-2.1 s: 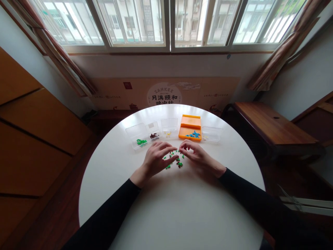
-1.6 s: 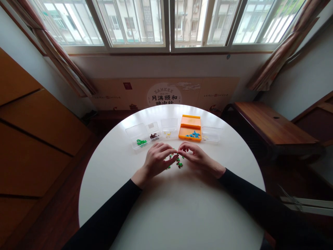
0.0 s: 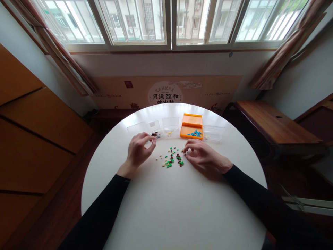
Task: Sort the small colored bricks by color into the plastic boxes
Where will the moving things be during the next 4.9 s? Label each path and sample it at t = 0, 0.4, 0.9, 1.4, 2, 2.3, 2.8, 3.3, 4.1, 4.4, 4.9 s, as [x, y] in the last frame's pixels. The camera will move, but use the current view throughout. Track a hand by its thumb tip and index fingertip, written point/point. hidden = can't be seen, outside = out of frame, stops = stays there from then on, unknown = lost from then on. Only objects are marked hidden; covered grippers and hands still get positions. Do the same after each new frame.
small green brick: [184, 154] [187, 155] [179, 153] [178, 153] [178, 152] [176, 150] [147, 136] hidden hidden hidden hidden
left hand: [154, 140]/[156, 141] [172, 154]/[173, 154] [179, 156]/[179, 156] [178, 154]/[178, 153] [179, 154]/[177, 152] [176, 152]/[175, 151] [145, 135]/[145, 138] [142, 139]/[141, 141] [179, 154]/[177, 152] [178, 153]/[178, 153] [174, 149]/[174, 150]
right hand: [188, 156]/[185, 155] [190, 155]/[188, 157] [180, 155]/[179, 154] [179, 154]/[179, 155] [179, 151]/[179, 153] [180, 149]/[181, 153] [188, 155]/[187, 155] [186, 154]/[186, 156] [181, 151]/[182, 153] stops

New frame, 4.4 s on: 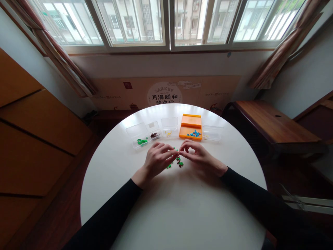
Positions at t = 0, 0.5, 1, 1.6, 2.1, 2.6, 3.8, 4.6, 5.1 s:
small green brick: [178, 153] [175, 150] [139, 138] hidden hidden hidden hidden hidden hidden
small green brick: [182, 164] [182, 164] [182, 164] [180, 158] [180, 149] [177, 153] [142, 140] hidden hidden
small green brick: [179, 163] [179, 163] [179, 163] [179, 163] [179, 163] [179, 163] [179, 163] [178, 156] [175, 151]
left hand: [178, 154]/[178, 154] [174, 150]/[174, 152] [137, 137]/[138, 139] [139, 140]/[140, 141] [165, 146]/[162, 146] [179, 156]/[178, 153] [141, 140]/[141, 141] [178, 158]/[177, 155] [175, 153]/[174, 153]
right hand: [180, 153]/[181, 155] [181, 152]/[180, 154] [183, 163]/[182, 162] [181, 159]/[182, 162] [182, 150]/[182, 153] [179, 154]/[180, 157] [181, 159]/[182, 159] [179, 157]/[180, 157] [181, 154]/[181, 155]

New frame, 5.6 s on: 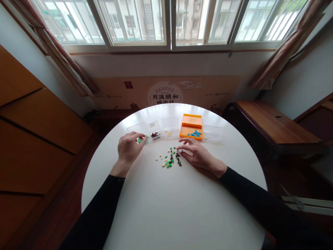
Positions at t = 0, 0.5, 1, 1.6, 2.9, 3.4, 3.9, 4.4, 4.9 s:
small green brick: [177, 151] [177, 151] [179, 151] [177, 152] [142, 138] hidden hidden hidden hidden
small green brick: hidden hidden hidden hidden hidden [181, 148] [178, 152] [176, 151] [169, 145]
left hand: [145, 137]/[145, 138] [143, 139]/[143, 140] [169, 149]/[168, 150] [177, 154]/[177, 153] [140, 138]/[141, 141] [164, 145]/[164, 146] [179, 153]/[177, 152] [177, 152]/[176, 152] [169, 145]/[169, 146]

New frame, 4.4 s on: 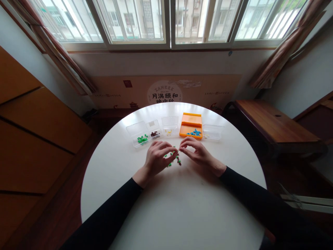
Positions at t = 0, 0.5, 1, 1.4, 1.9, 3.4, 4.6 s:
small green brick: [177, 150] [170, 144] [169, 144] [170, 144] [149, 134] hidden hidden
left hand: [177, 151]/[176, 152] [170, 145]/[169, 145] [170, 145]/[169, 145] [170, 145]/[169, 145] [148, 135]/[148, 136] [167, 155]/[167, 157] [177, 154]/[176, 154]

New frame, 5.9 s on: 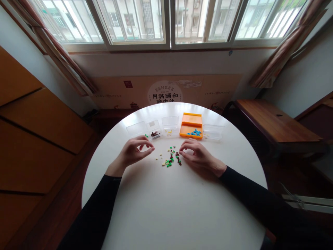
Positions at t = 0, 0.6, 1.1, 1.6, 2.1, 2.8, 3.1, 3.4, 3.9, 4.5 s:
small tan brick: [157, 159] [157, 158] [175, 150] [177, 151] [203, 132] [212, 132] hidden hidden hidden hidden
small tan brick: hidden hidden hidden hidden hidden hidden hidden [164, 166] [164, 167] [165, 159]
left hand: [154, 148]/[153, 149] [158, 159]/[157, 160] [176, 151]/[174, 153] [178, 151]/[177, 154] [170, 149]/[170, 152] [170, 149]/[169, 152] [167, 153]/[168, 154] [162, 159]/[165, 158] [164, 168]/[163, 167] [167, 161]/[166, 163]
right hand: [180, 152]/[182, 155] [181, 152]/[182, 155] [178, 154]/[178, 153] [178, 153]/[178, 153] [203, 132]/[205, 132] [213, 132]/[213, 133] [203, 135]/[203, 136] [188, 147]/[187, 147] [187, 151]/[185, 151] [187, 151]/[184, 151]

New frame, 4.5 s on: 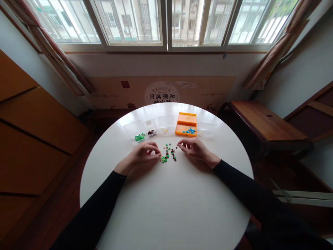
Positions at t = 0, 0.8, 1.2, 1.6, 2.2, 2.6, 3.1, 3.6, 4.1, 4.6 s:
small tan brick: [160, 154] [173, 147] [190, 131] [200, 130] hidden hidden hidden hidden hidden hidden
small tan brick: hidden hidden hidden [157, 152] [167, 146] [172, 147] [173, 147] [200, 130] [200, 130] hidden
left hand: [162, 155]/[161, 157] [173, 147]/[173, 150] [164, 147]/[165, 149] [155, 155]/[157, 154] [167, 147]/[167, 149] [173, 147]/[172, 150] [172, 148]/[174, 148] [159, 147]/[160, 149] [159, 150]/[160, 152] [165, 149]/[165, 151]
right hand: [180, 146]/[178, 147] [174, 151]/[174, 149] [190, 132]/[190, 132] [201, 130]/[201, 130] [184, 139]/[183, 139] [173, 150]/[175, 148] [175, 149]/[174, 148] [201, 130]/[202, 130] [201, 131]/[201, 131] [187, 136]/[187, 140]

